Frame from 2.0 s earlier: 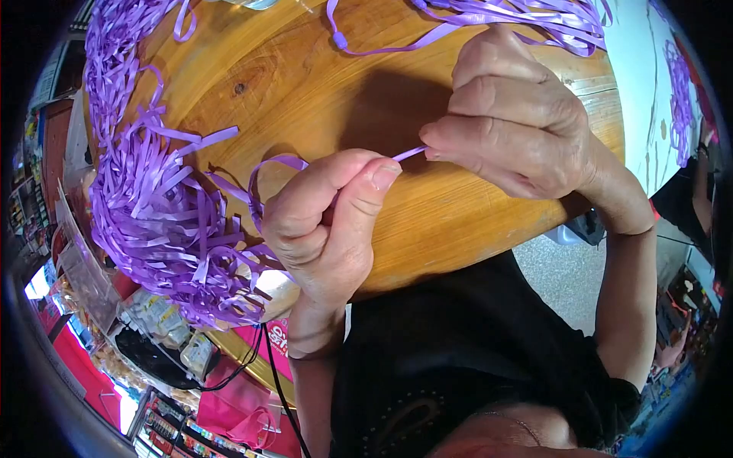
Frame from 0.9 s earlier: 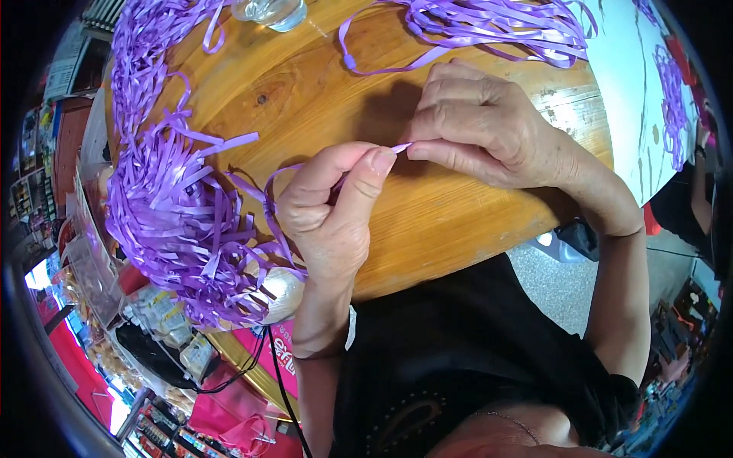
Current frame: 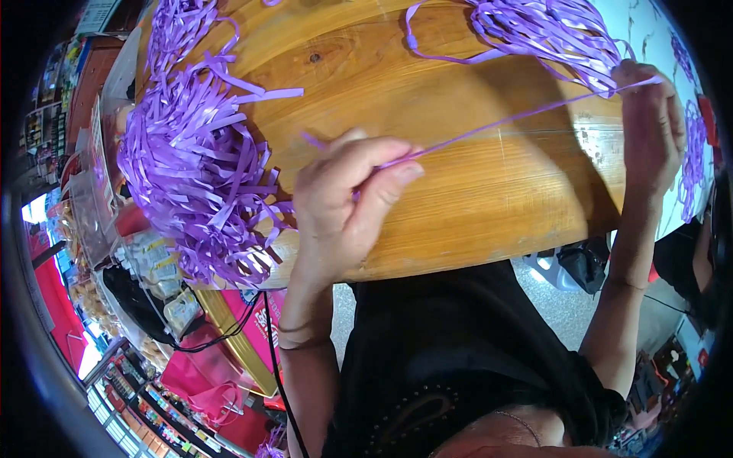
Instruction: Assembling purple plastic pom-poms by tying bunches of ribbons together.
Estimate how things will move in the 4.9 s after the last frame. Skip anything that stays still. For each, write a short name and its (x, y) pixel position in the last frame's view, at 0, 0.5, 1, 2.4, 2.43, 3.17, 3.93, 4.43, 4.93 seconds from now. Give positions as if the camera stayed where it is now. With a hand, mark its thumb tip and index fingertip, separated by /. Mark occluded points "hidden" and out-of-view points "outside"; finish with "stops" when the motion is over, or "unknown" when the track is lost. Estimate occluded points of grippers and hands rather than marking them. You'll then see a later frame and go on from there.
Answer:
purple ribbon with clasp: (441, 145) (412, 177) (530, 137) (427, 126) (427, 126) (384, 102) (402, 178) (403, 176) (413, 165)
left hand: (412, 168)/(405, 151) (385, 191)/(386, 174) (386, 190)/(387, 171) (165, 228)/(168, 217) (162, 230)/(166, 219) (139, 226)/(140, 215) (339, 160)/(345, 137) (382, 176)/(375, 153) (407, 179)/(397, 158)
right hand: (657, 94)/(641, 67) (523, 158)/(515, 98) (430, 199)/(404, 168) (638, 119)/(632, 103) (640, 119)/(634, 103) (666, 110)/(657, 90) (501, 123)/(474, 94) (433, 162)/(418, 143) (433, 173)/(424, 148)

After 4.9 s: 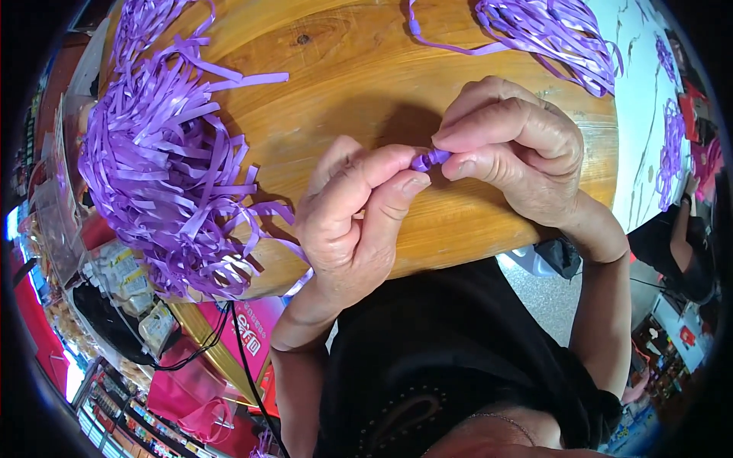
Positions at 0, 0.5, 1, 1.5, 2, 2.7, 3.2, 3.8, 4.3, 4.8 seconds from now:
purple ribbon with clasp: (429, 160) (430, 163) (429, 166) (430, 174) (439, 185) (449, 204) (438, 175) (454, 200) (622, 126) hidden
left hand: (419, 175)/(412, 152) (423, 181)/(415, 157) (423, 181)/(415, 157) (425, 183)/(418, 164) (434, 195)/(432, 178) (446, 218)/(437, 197) (423, 187)/(424, 174) (388, 163)/(413, 142) (435, 162)/(432, 136) (448, 167)/(445, 160)
right hand: (453, 169)/(446, 142) (458, 162)/(455, 136) (451, 180)/(446, 150) (450, 191)/(443, 161) (450, 209)/(450, 168) (447, 231)/(453, 196) (449, 208)/(433, 154) (450, 169)/(435, 128) unknown

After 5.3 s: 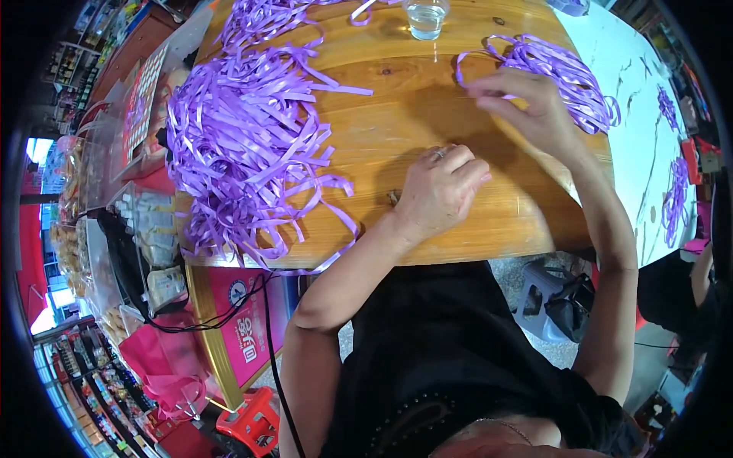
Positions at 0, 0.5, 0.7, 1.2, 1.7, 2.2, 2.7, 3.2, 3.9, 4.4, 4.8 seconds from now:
purple ribbon with clasp: hidden hidden hidden hidden (518, 172) (556, 159) (513, 147) (492, 133) (482, 139) stops
left hand: (483, 179)/(481, 171) (485, 190)/(487, 178) (483, 194)/(489, 179) (477, 193)/(481, 183) (487, 207)/(488, 196) (524, 61)/(513, 32) (464, 98)/(464, 76) (465, 111)/(470, 116) (463, 104)/(457, 92) (468, 110)/(463, 102) (460, 108)/(461, 104)
right hand: (487, 97)/(478, 82) (315, 163)/(306, 149) (311, 153)/(309, 143) unknown

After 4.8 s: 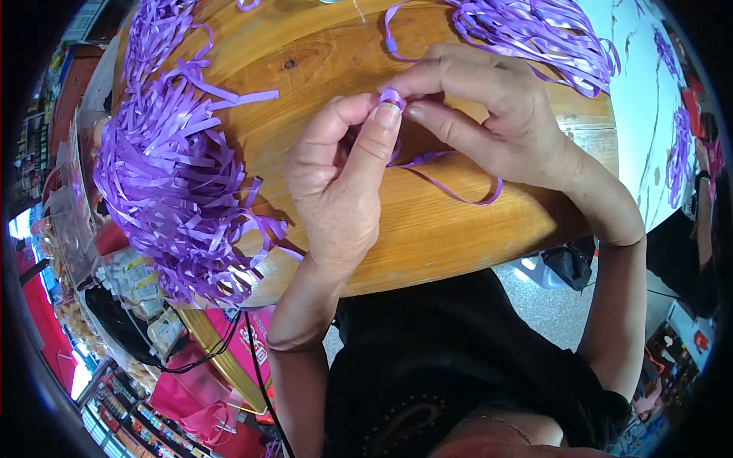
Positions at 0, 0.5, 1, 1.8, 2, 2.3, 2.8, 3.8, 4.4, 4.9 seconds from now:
left hand: (389, 113)/(390, 104) (400, 116)/(401, 110) (389, 110)/(383, 106) (386, 132)/(385, 104) (386, 129)/(380, 102) (382, 131)/(376, 109) (391, 128)/(395, 114) (391, 126)/(391, 112) (395, 125)/(406, 105) (397, 130)/(395, 108)
right hand: (418, 116)/(400, 90) (432, 103)/(409, 81) (432, 114)/(426, 92) (418, 119)/(411, 115) (419, 108)/(412, 94) (422, 119)/(412, 107) (428, 116)/(429, 108) (423, 114)/(418, 101) (434, 114)/(429, 103) (429, 109)/(423, 99)

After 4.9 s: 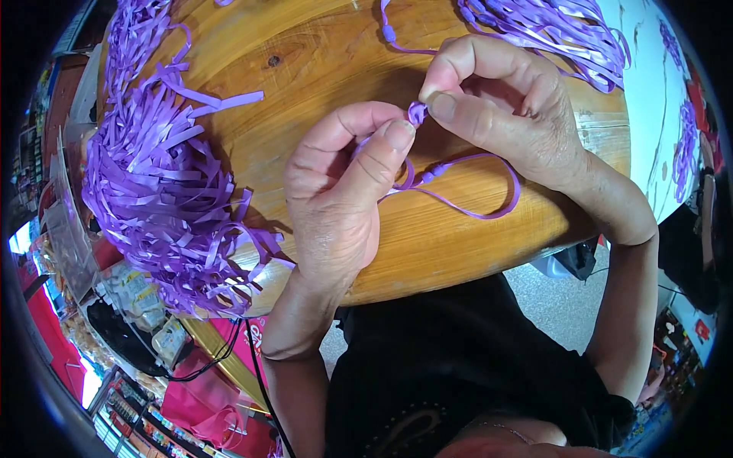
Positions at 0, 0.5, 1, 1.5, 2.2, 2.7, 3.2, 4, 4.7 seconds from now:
purple ribbon with clasp: (426, 177) (423, 177) (423, 178) (426, 178) (410, 176) (413, 179) (383, 202) (355, 93) (392, 106)
left hand: (400, 139)/(397, 111) (395, 134)/(389, 114) (391, 135)/(385, 114) (401, 135)/(402, 113) (366, 133)/(361, 119) (387, 140)/(384, 129) (295, 151)/(302, 134) (131, 171)/(98, 175) (363, 102)/(320, 52)
right hand: (437, 112)/(430, 100) (439, 105)/(431, 93) (439, 125)/(412, 85) (447, 144)/(426, 103) (450, 94)/(430, 49) (444, 143)/(447, 119) (381, 223)/(337, 154) (548, 100)/(528, 91) (491, 112)/(484, 91)

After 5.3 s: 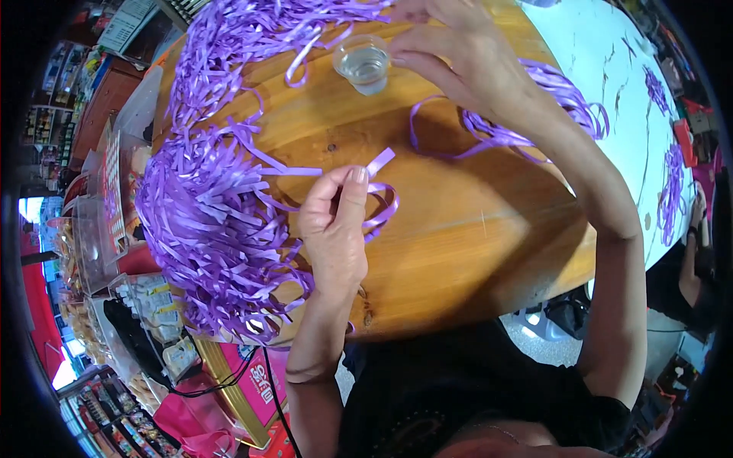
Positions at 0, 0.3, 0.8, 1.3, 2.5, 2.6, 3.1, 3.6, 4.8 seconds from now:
purple ribbon with clasp: (387, 200) (379, 198) (368, 203) (385, 210) (390, 192) (387, 197) (405, 216) (403, 230) (414, 222)
left hand: (361, 176)/(366, 171) (352, 176)/(351, 170) (347, 180)/(352, 174) (390, 192)/(391, 183) (409, 189)/(401, 176) (410, 191)/(403, 179) (400, 195)/(399, 181) (416, 197)/(413, 192) (405, 203)/(403, 186)
right hand: (407, 59)/(399, 44) (358, 48)/(362, 35) (372, 145)/(345, 124) (440, 194)/(415, 175) (424, 179)/(409, 170) (425, 181)/(412, 174) (423, 195)/(403, 171) (443, 198)/(428, 184) (424, 192)/(422, 191)

